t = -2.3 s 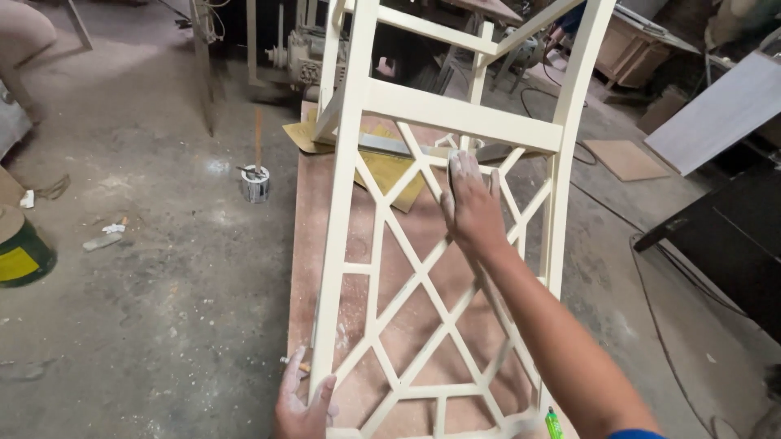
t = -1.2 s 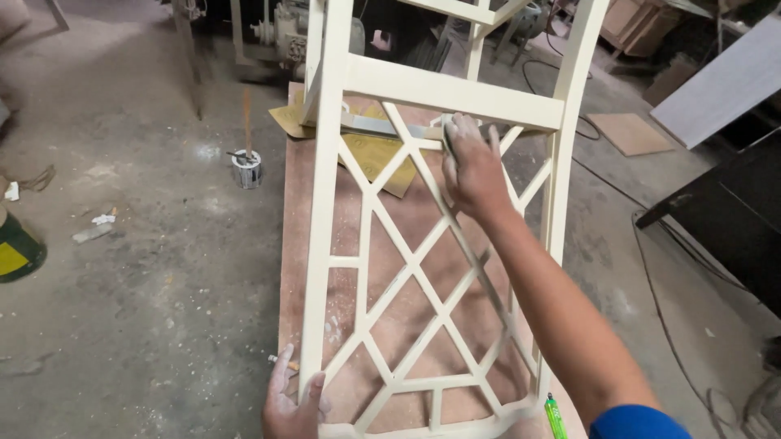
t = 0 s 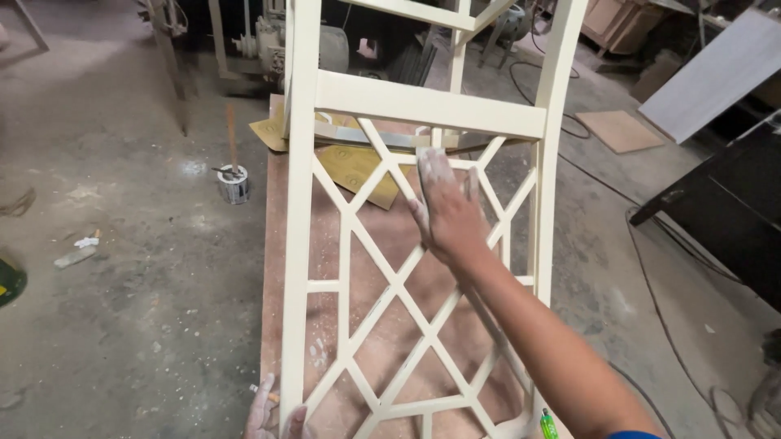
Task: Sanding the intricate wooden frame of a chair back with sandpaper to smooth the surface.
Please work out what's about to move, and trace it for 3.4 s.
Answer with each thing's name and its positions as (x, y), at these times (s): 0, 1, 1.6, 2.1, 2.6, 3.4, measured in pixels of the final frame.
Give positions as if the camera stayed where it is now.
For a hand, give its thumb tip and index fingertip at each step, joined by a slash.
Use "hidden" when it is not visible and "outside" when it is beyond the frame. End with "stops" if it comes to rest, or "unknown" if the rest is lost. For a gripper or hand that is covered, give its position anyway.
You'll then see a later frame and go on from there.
worn gray folded sandpaper: (426, 165) (433, 144) (433, 167) (479, 315) outside outside
cigarette: (264, 393) (266, 389) (267, 391) (241, 401) hidden hidden
left hand: (304, 405)/(267, 376) (304, 406)/(270, 376) (307, 403)/(272, 374) (295, 404)/(246, 382) outside outside
right hand: (412, 193)/(424, 152) (418, 181)/(430, 138) (423, 192)/(429, 156) (509, 331)/(504, 331) outside outside

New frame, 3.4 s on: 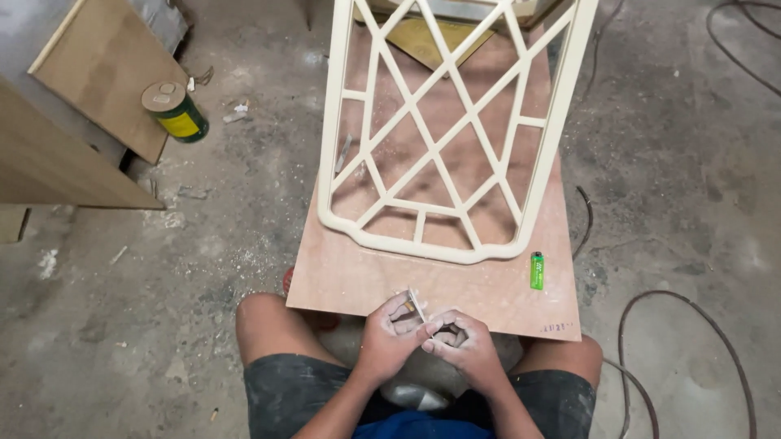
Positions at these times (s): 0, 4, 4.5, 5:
worn gray folded sandpaper: (420, 312) (536, 183) stops

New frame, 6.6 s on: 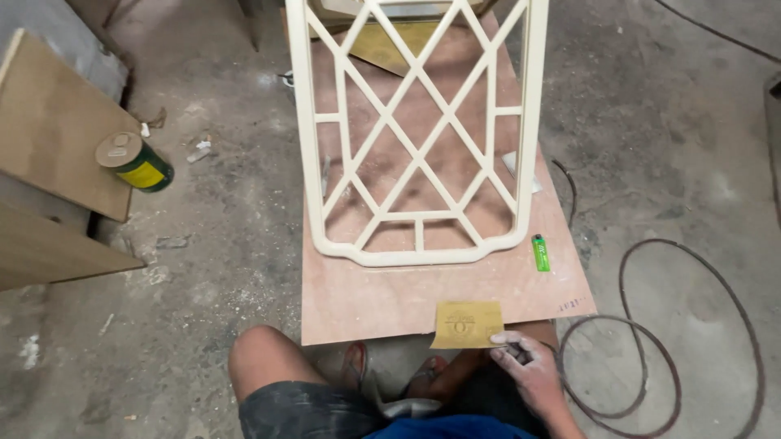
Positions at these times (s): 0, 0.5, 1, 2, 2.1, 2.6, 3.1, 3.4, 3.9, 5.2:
black sandpaper sheet with yellow backing: (469, 326) (463, 323) (427, 303) (441, 321) (443, 326) (473, 380) (471, 380) (469, 379) (475, 379) (465, 357)
right hand: (492, 351)/(494, 339) (487, 359)/(492, 338) (461, 338)/(462, 336) (452, 341)/(446, 334) (453, 347)/(446, 340) (455, 349)/(474, 362) (451, 350)/(467, 363) (449, 346)/(472, 359) (460, 343)/(481, 357) (462, 320)/(474, 335)

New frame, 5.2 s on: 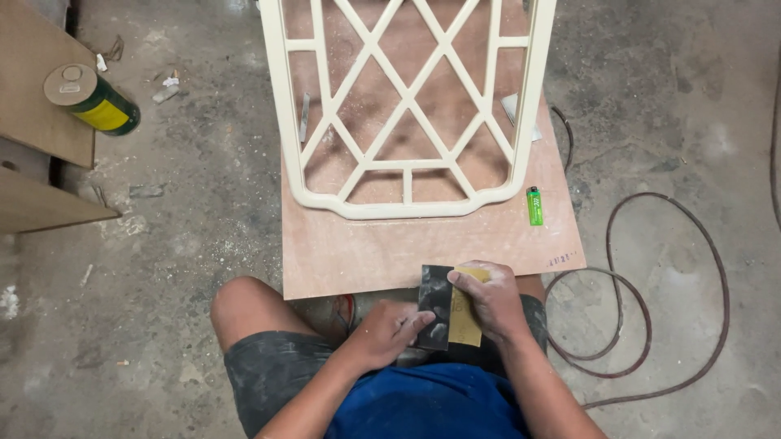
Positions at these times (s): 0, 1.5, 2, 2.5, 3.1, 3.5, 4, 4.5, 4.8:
black sandpaper sheet with yellow backing: (450, 309) (488, 310) (475, 310) (470, 312) (473, 308) (439, 299) (465, 285) (464, 281) (450, 295)
right hand: (449, 272)/(461, 287) (487, 274)/(498, 270) (481, 279)/(489, 276) (476, 284)/(479, 291) (484, 280)/(487, 287) (462, 272)/(463, 281) (491, 265)/(492, 271) (494, 263)/(496, 274) (478, 277)/(483, 282)

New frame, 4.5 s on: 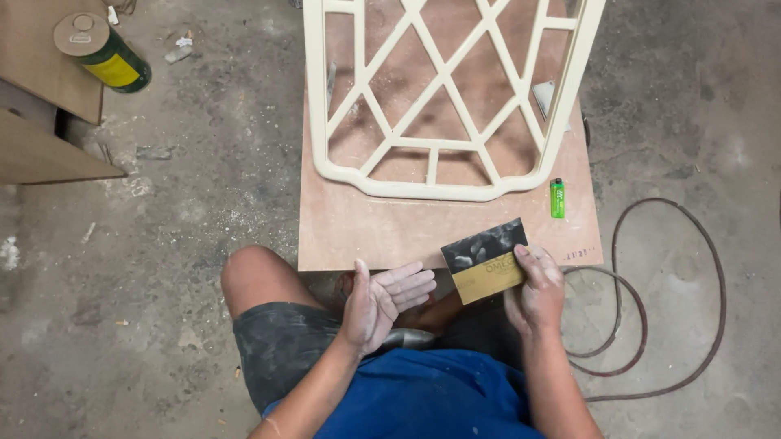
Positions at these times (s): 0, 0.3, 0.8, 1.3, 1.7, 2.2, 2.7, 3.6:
black sandpaper sheet with yellow backing: (486, 261) (472, 273) (458, 287) (457, 291) (454, 275) (455, 276) (456, 284) (465, 292)
left hand: (355, 260)/(422, 264) (422, 303)/(439, 267) (428, 300)/(442, 285) (437, 313)/(434, 287) (438, 284)/(429, 249) (444, 279)/(438, 250) (445, 277)/(444, 262) (452, 270)/(441, 291)
right hand: (518, 246)/(520, 256) (499, 259)/(504, 264) (490, 271)/(500, 277) (491, 306)/(491, 283) (479, 275)/(499, 263) (470, 269)/(480, 257) (466, 278)/(466, 269) (469, 275)/(470, 296)

